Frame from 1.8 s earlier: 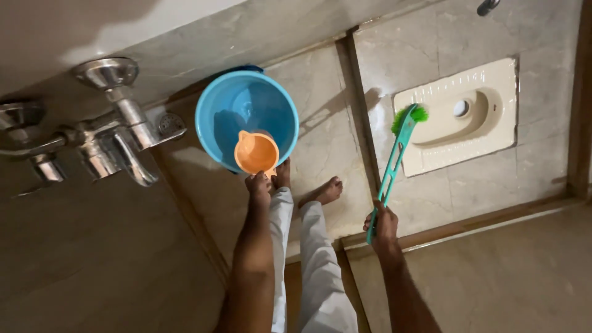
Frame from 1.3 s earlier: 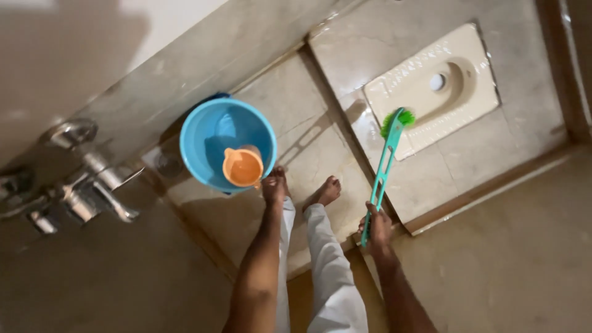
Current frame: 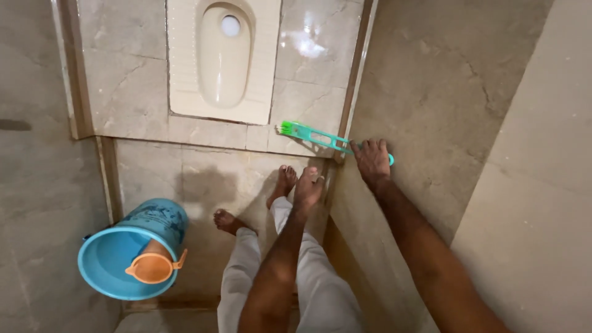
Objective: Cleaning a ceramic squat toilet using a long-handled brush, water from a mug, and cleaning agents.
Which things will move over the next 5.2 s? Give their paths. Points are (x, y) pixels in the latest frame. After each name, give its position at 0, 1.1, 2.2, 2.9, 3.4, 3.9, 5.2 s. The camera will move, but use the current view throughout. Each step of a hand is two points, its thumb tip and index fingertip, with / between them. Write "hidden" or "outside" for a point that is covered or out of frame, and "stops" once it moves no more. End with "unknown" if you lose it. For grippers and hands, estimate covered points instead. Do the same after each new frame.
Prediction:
green long-handled toilet brush: (328, 141) (345, 161) stops
left hand: (323, 177)/(315, 168) (157, 235)/(127, 220) outside outside outside outside outside
right hand: (361, 156)/(353, 140) (205, 231)/(201, 200) outside outside outside unknown

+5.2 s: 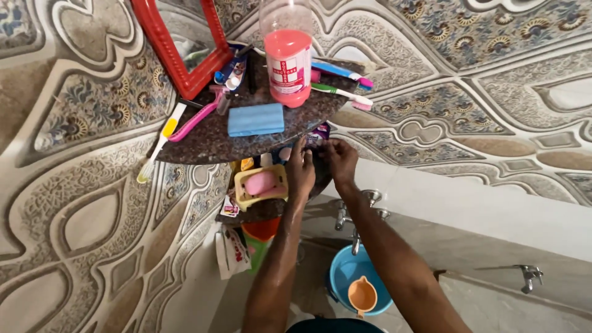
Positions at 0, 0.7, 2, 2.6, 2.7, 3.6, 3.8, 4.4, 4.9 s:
purple Surf Excel detergent packet: (319, 134) (312, 144) (312, 144) (312, 144) (312, 144) hidden hidden hidden hidden
pink cleaner bottle: (289, 60) (289, 60) (407, 179) outside outside outside outside outside outside
white bottle cap: hidden hidden (420, 124) outside outside outside outside outside outside
left hand: (308, 151)/(304, 136) (329, 165)/(320, 157) (445, 136)/(448, 104) outside outside outside outside outside outside
right hand: (328, 141)/(327, 142) (382, 141)/(370, 144) (391, 200)/(419, 156) outside outside outside outside outside outside

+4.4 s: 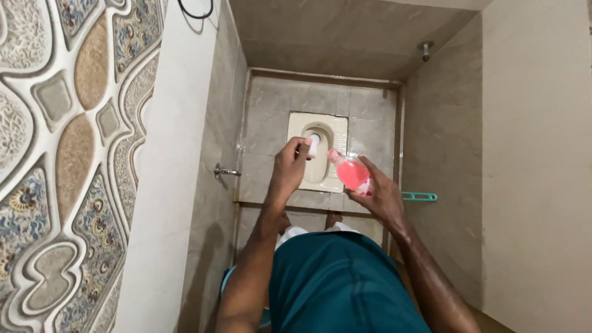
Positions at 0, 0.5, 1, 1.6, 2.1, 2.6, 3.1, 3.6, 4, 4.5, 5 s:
pink cleaner bottle: (353, 175) (350, 166) (339, 134) (339, 57) (345, 41) (328, 82) (384, 22) (444, 69) (439, 126) (448, 90) (437, 117)
white bottle cap: (311, 148) (287, 169) (281, 168) (278, 160) (281, 153) (277, 154) (284, 154) (313, 147) (341, 148) (356, 141) (343, 151)
left hand: (309, 142)/(309, 145) (283, 162)/(286, 165) (276, 161)/(279, 164) (272, 154)/(277, 157) (275, 146)/(280, 151) (270, 146)/(276, 152) (277, 146)/(282, 152) (309, 138)/(312, 145) (340, 141)/(339, 144) (360, 143)/(358, 133) (347, 152)/(345, 142)
right hand: (347, 193)/(362, 156) (362, 178)/(355, 151) (352, 145)/(343, 120) (353, 77)/(349, 40) (354, 60)/(355, 23) (339, 95)/(332, 65) (396, 38)/(400, 12) (457, 84)/(463, 57) (450, 142)/(455, 113) (455, 111)/(470, 75) (444, 137)/(455, 102)

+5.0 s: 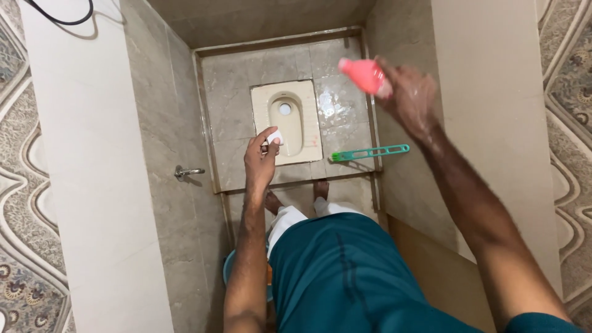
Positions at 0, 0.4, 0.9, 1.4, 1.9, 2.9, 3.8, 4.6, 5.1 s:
pink cleaner bottle: (368, 77) (323, 112) (306, 112) (317, 105) (391, 73) hidden (264, 143) (317, 172) (310, 220)
white bottle cap: (275, 138) (249, 147) (231, 155) (229, 152) (250, 144) (254, 156) (204, 178) (270, 164) (284, 226)
left hand: (278, 139)/(275, 128) (253, 149)/(250, 137) (233, 156)/(231, 145) (231, 154)/(229, 142) (253, 145)/(251, 134) (257, 157)/(251, 146) (207, 179)/(203, 169) (271, 165)/(268, 155) (289, 233)/(280, 209)
right hand: (379, 97)/(380, 57) (337, 128)/(329, 98) (320, 127)/(311, 97) (329, 124)/(326, 91) (398, 95)/(404, 64) unknown

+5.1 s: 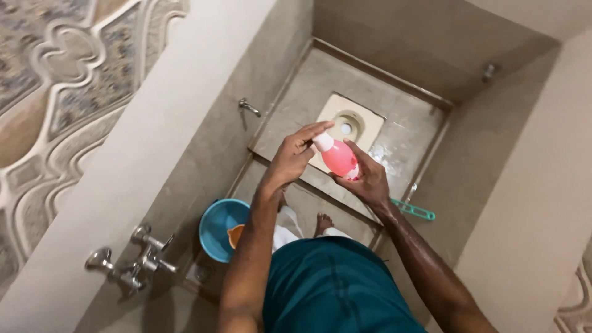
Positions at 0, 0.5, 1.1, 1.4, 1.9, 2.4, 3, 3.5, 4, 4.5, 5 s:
purple Surf Excel detergent packet: hidden hidden outside outside outside outside outside outside outside outside (107, 295)
pink cleaner bottle: (340, 159) (302, 181) (174, 309) outside outside outside outside outside outside stops
white bottle cap: (323, 142) (278, 169) outside outside outside hidden hidden hidden hidden hidden hidden
left hand: (322, 149)/(330, 126) (266, 170)/(259, 144) (132, 296)/(127, 268) outside outside outside outside outside outside outside (143, 296)/(135, 283)
right hand: (331, 176)/(348, 139) (298, 196)/(305, 154) (209, 273)/(194, 256) outside/(97, 329) outside outside outside outside outside outside (124, 263)/(130, 263)

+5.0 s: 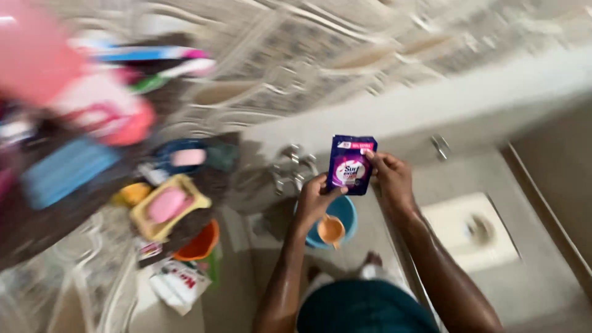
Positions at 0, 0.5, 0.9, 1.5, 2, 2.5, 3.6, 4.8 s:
purple Surf Excel detergent packet: (351, 166) (478, 207) (549, 250) (590, 261) (582, 246) (571, 275) (576, 303) (576, 296)
left hand: (346, 190)/(340, 177) (464, 227)/(458, 221) (532, 258)/(524, 249) (577, 257)/(579, 244) (578, 242)/(590, 241) (574, 264)/(559, 265) (559, 282)/(558, 288) (557, 275)/(560, 283)
right hand: (370, 157)/(365, 161) (475, 234)/(472, 225) (548, 265)/(542, 260) (579, 268)/(575, 271) (572, 250)/(567, 253) (580, 270)/(566, 271) (578, 287)/(568, 296) (580, 279)/(571, 284)

